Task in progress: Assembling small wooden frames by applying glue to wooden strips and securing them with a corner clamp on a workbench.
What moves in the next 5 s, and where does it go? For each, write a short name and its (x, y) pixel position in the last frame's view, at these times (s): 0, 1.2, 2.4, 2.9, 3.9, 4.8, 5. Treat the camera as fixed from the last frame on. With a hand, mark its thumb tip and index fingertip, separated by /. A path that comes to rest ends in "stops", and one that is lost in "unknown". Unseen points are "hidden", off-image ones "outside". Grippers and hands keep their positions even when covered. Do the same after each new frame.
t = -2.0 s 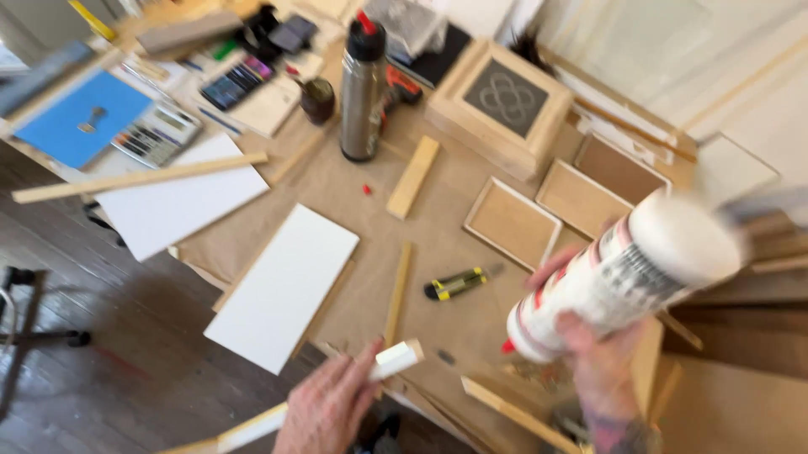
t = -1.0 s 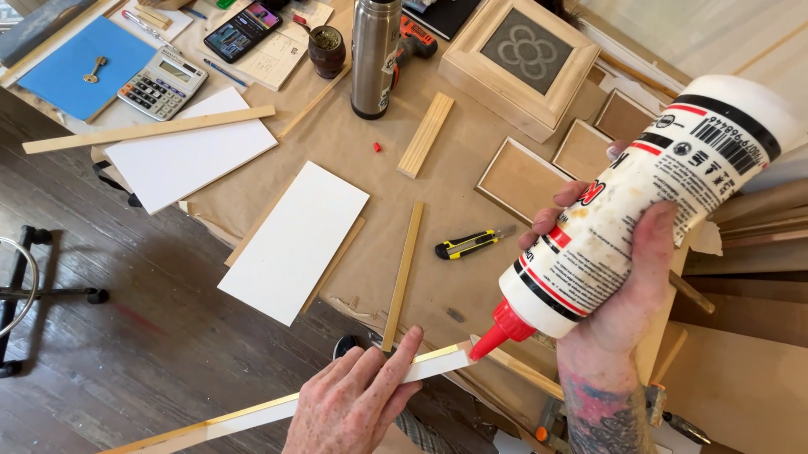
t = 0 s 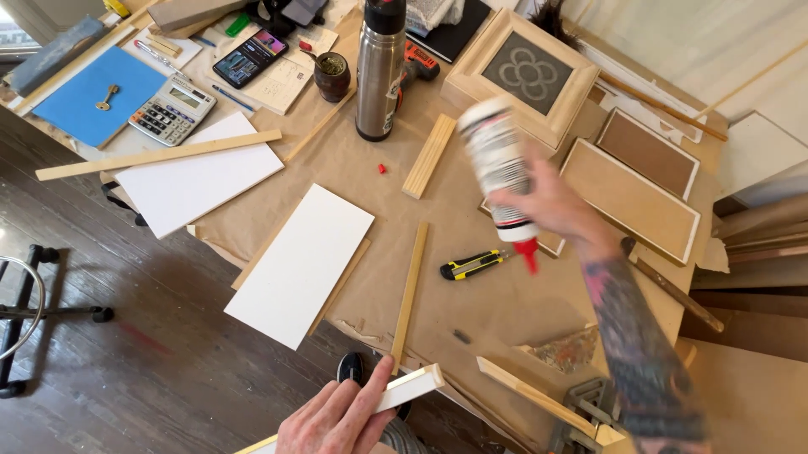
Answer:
white glue bottle with red nozzle: (500, 177) (464, 196) stops
L-shaped wooden frame half: (284, 441) outside outside outside outside (470, 367) (518, 344)
left hand: (390, 402)/(387, 357) (434, 450)/(433, 395) outside outside outside outside outside
right hand: (497, 201)/(513, 134) outside/(510, 453) outside outside outside (617, 401)/(620, 350) (633, 359)/(623, 308)

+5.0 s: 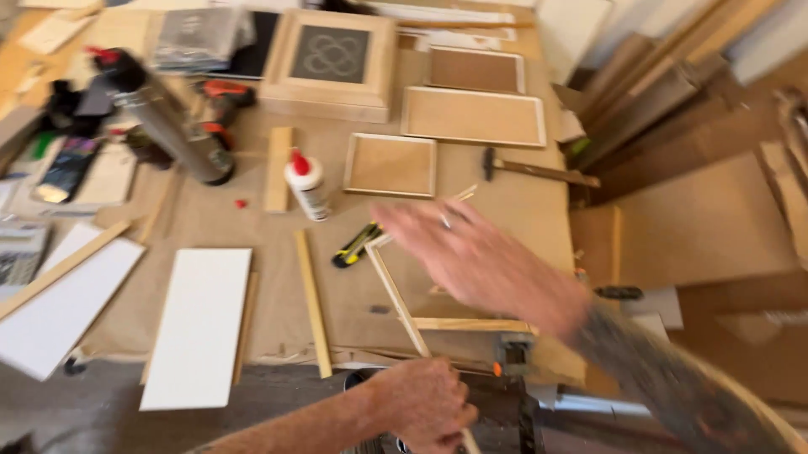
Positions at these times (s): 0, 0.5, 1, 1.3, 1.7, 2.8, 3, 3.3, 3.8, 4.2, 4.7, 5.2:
white glue bottle with red nozzle: (307, 187) (307, 187) (307, 187) (307, 187) (307, 187) (307, 187) (307, 187) (307, 187) (307, 187) (331, 110) (309, 153) (207, 180)
L-shaped wooden frame half: (391, 290) (491, 232) (488, 228) (484, 232) (482, 236) (470, 239) stops
L-shaped wooden frame half: (313, 303) (313, 303) (313, 303) (313, 303) (312, 300) (129, 374) (58, 399) outside outside outside outside outside
left hand: (461, 439)/(446, 416) (377, 281)/(397, 252) (316, 365)/(325, 347) (314, 346)/(308, 336) (334, 322)/(308, 313) (177, 378)/(165, 361) (138, 398)/(124, 378) (241, 424)/(158, 406) (230, 373)/(222, 337) (226, 370)/(192, 338) (253, 356)/(225, 323) (265, 363)/(229, 334)
right hand: (439, 252)/(384, 216) (567, 247)/(587, 203) (537, 260)/(557, 230) (535, 262)/(552, 234) (524, 252)/(545, 230) (319, 438)/(327, 320) (308, 413)/(319, 323) (289, 386)/(305, 295) (345, 207)/(287, 203) (345, 101)/(335, 88) (261, 192)/(284, 121) (170, 199)/(207, 135)

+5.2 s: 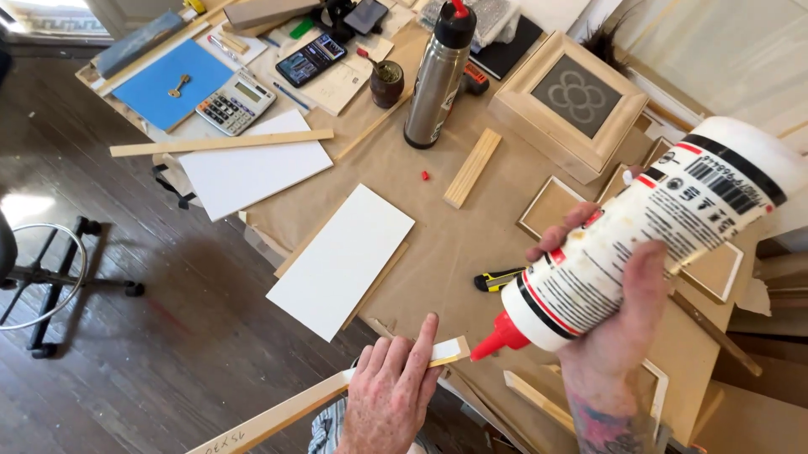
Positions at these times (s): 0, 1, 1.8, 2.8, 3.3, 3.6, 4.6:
white glue bottle with red nozzle: (650, 237) (626, 219) (443, 174) (427, 174) stops
L-shaped wooden frame half: (271, 421) (246, 414) (252, 355) outside outside outside outside
left hand: (440, 362)/(431, 317) (440, 363)/(434, 317) (361, 330)/(348, 292) outside/(528, 432) outside outside outside
right hand: (648, 250)/(630, 178) (618, 226)/(612, 166) (424, 181)/(402, 158) outside outside outside outside

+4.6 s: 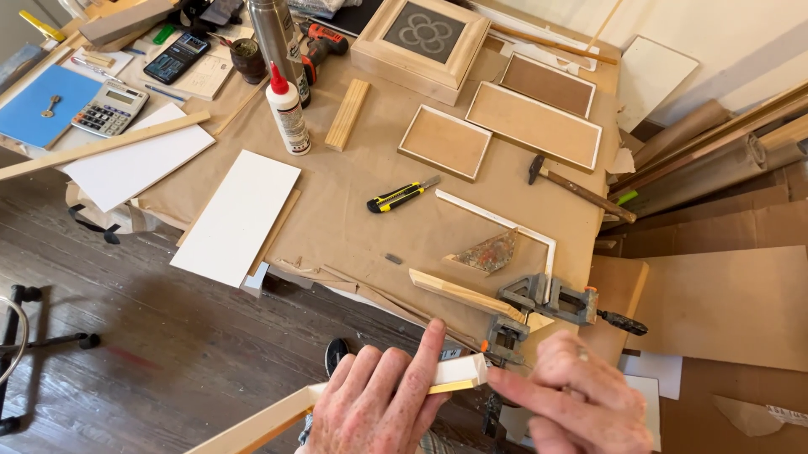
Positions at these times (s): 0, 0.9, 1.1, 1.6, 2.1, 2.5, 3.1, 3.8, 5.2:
L-shaped wooden frame half: (265, 425) (273, 420) (273, 422) (270, 422) (324, 380) (382, 369) (477, 266) (442, 270) (446, 292)
left hand: (453, 390)/(437, 322) (460, 389)/(440, 321) (461, 392)/(442, 323) (466, 390)/(446, 321) (457, 384)/(454, 321) (481, 390)/(487, 344) (547, 366)/(552, 365) (424, 198)/(419, 196) (422, 239)/(417, 220)
right hand: (516, 404)/(495, 376) (538, 379)/(497, 364) (530, 382)/(493, 366) (527, 399)/(499, 379) (627, 440)/(609, 419) (502, 381)/(492, 358) (600, 338)/(610, 311) (512, 303)/(517, 260) (564, 327)/(578, 303)

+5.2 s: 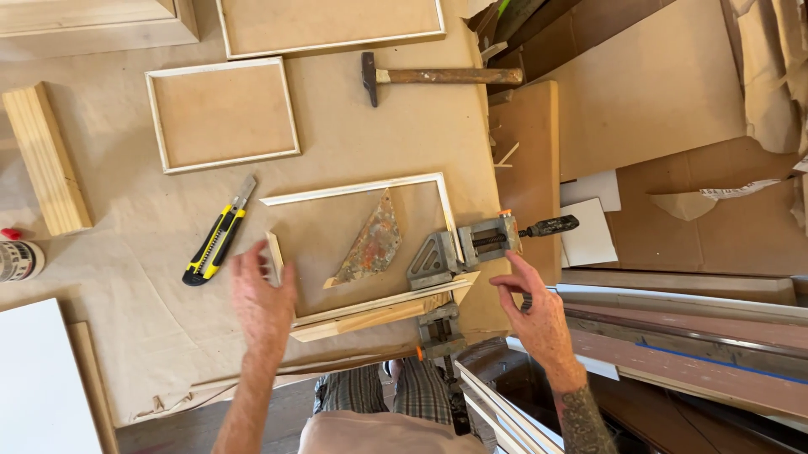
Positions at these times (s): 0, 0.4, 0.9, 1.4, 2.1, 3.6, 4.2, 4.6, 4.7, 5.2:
paint-stained triangular plate: (371, 247) (374, 240) (412, 239) (427, 244) (429, 250) stops
short mitred pine strip: (370, 318) (370, 318) (370, 318) (370, 318) (370, 318) (395, 312) (432, 303) (435, 299) stops
left hand: (294, 267)/(273, 247) (349, 262)/(346, 243) (394, 253)/(393, 224) (408, 258)/(408, 229) (418, 254)/(416, 227) (370, 328)/(382, 309) (417, 322)/(440, 304) (437, 312)/(439, 305) stops
right hand: (498, 291)/(502, 254) (463, 292)/(458, 261) (495, 266)/(497, 238) (453, 207)/(464, 153) (455, 211)/(473, 162) (501, 364)/(500, 338) (449, 433)/(475, 399) (458, 422)/(451, 415) (458, 415)/(442, 418) (456, 410)/(436, 427)

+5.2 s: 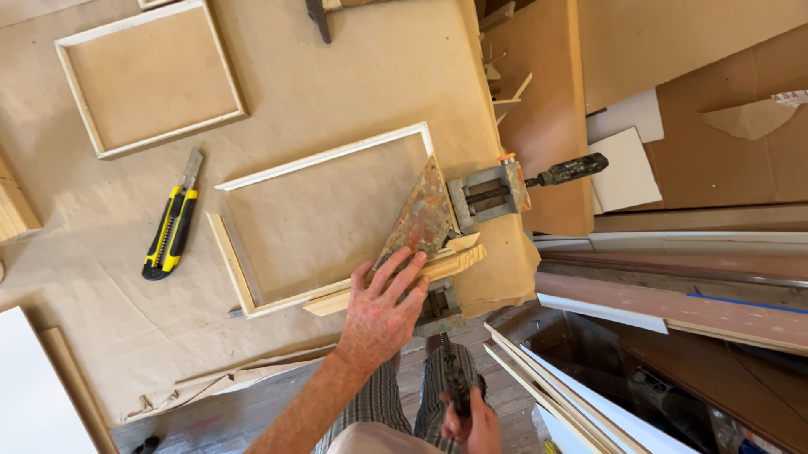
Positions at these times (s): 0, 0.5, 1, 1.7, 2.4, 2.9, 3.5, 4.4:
L-shaped wooden frame half: (350, 148) (350, 148) (350, 148) (350, 148) (353, 165) stops
short mitred pine strip: (396, 280) (401, 279) (398, 277) (369, 266) stops
grey corner clamp with black screw handles: (454, 230) (454, 229) (455, 228) (460, 216) stops
left hand: (420, 289)/(423, 284) (423, 288)/(424, 284) (423, 289)/(425, 283) (446, 288)/(444, 238) (451, 273)/(459, 235) (451, 274)/(455, 239) stops
right hand: (467, 390)/(445, 411) (470, 392)/(452, 405) (430, 377)/(450, 367) (471, 213)/(458, 192) (430, 146)/(409, 125) (552, 201)/(539, 163) (578, 179)/(563, 160) (568, 160)/(563, 161)

